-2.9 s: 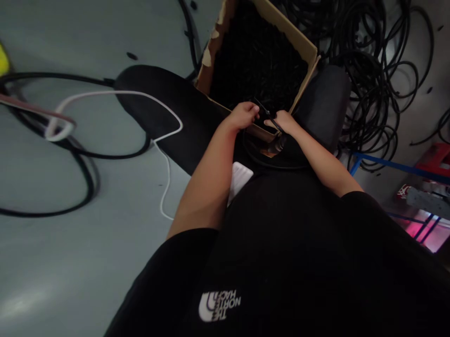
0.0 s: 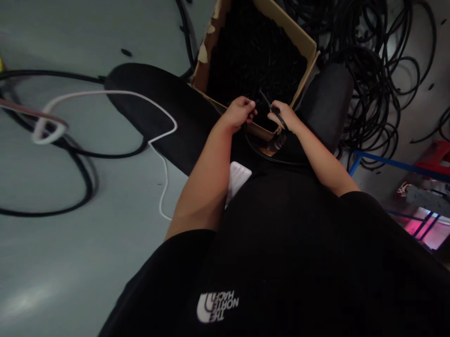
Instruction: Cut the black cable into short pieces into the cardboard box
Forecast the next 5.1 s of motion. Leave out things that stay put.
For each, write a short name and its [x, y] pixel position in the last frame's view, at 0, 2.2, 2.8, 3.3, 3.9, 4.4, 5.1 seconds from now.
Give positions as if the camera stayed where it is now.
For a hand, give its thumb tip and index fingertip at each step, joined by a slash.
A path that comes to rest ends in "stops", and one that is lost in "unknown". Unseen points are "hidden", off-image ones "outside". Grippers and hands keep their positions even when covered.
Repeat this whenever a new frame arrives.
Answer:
long black cable: [250, 145] [253, 144] [256, 136] [254, 141] [253, 142] [254, 141] [251, 146]
left hand: [260, 102]/[254, 104] [264, 98]/[255, 104] [258, 100]/[253, 92] [267, 107]/[259, 101] [262, 104]/[254, 102] [263, 110]/[262, 110] [269, 112]/[262, 117]

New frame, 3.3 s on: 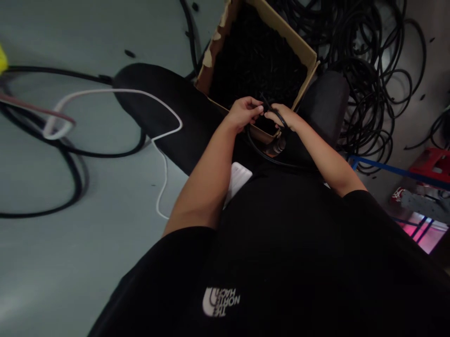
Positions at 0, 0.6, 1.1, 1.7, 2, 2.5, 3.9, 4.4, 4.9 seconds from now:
long black cable: [253, 143] [252, 144] [253, 144] [250, 148] [253, 145] [253, 145] [248, 147] [246, 149] [244, 150]
left hand: [267, 111]/[259, 105] [262, 108]/[255, 106] [263, 113]/[262, 114] [268, 116]/[262, 120] [264, 113]/[260, 108] [261, 115]/[258, 109] [261, 104]/[256, 103] [257, 100]/[251, 103] [257, 97]/[252, 105]
right hand: [261, 115]/[265, 116] [266, 121]/[268, 121] [265, 118]/[268, 117] [267, 125]/[266, 123] [267, 118]/[270, 120] [265, 122]/[268, 121] [273, 114]/[273, 109] [270, 110]/[272, 112] [268, 114]/[271, 115]

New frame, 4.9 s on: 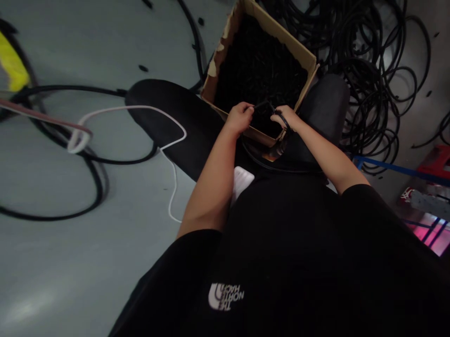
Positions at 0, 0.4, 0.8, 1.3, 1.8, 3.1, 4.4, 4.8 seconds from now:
black scissors: [278, 112] [298, 119] [426, 176] outside [390, 163] [274, 118] [276, 119] [274, 122]
long black cable: [250, 154] [248, 132] [293, 130] [334, 126] [259, 145] [253, 155] stops
left hand: [262, 102]/[257, 110] [206, 86]/[218, 89] unknown
right hand: [273, 117]/[276, 119] [282, 130]/[284, 127] [401, 178]/[402, 183] outside [374, 160]/[365, 151] [269, 125]/[274, 119] [263, 123]/[270, 121] [271, 126]/[272, 123]

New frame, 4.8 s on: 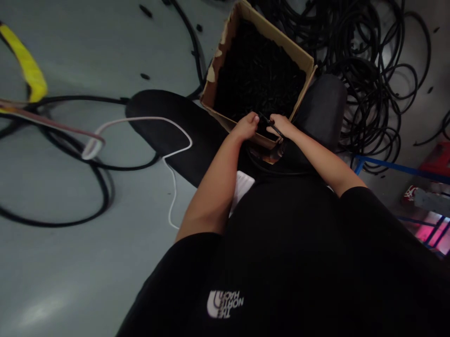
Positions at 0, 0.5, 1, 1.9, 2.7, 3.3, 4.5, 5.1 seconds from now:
black scissors: [271, 124] [274, 121] [271, 121] [272, 122] [271, 121] [270, 123] [264, 145] [272, 116]
long black cable: [252, 161] [254, 155] [255, 158] [253, 159] [253, 156] [254, 158] [245, 138] [253, 152]
left hand: [260, 117]/[258, 123] [254, 112]/[256, 115] [261, 119]/[259, 123] [264, 120]/[259, 118] [261, 120]/[257, 118] [258, 113]/[255, 116] [233, 86]/[230, 93] [261, 103]/[252, 105]
right hand: [269, 129]/[269, 126] [268, 127]/[268, 124] [267, 125]/[267, 126] [266, 128]/[267, 127] [268, 129]/[266, 127] [267, 127]/[269, 128] [256, 154]/[255, 152] [266, 124]/[264, 120]

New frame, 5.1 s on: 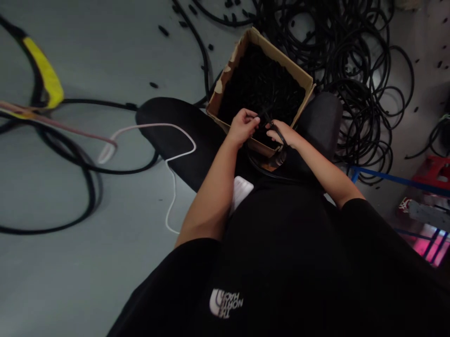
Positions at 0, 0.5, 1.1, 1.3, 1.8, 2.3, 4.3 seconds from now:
left hand: [264, 114]/[255, 116] [264, 124]/[258, 122] [261, 123]/[254, 122] [262, 128]/[258, 125] [263, 129]/[261, 126] [258, 128]/[260, 126] [262, 123]/[258, 125]

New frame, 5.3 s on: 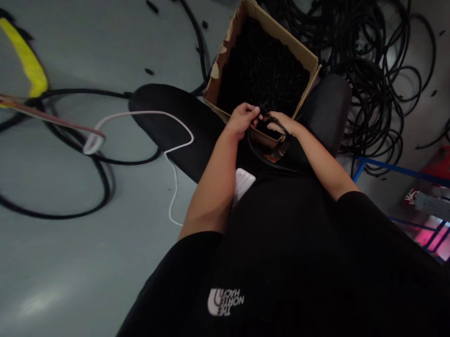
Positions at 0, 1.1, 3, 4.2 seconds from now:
long black cable: [253, 149] [253, 155] [255, 154] [260, 135]
left hand: [264, 105]/[256, 111] [263, 109]/[257, 114] [265, 111]/[258, 113] [243, 81]/[246, 93]

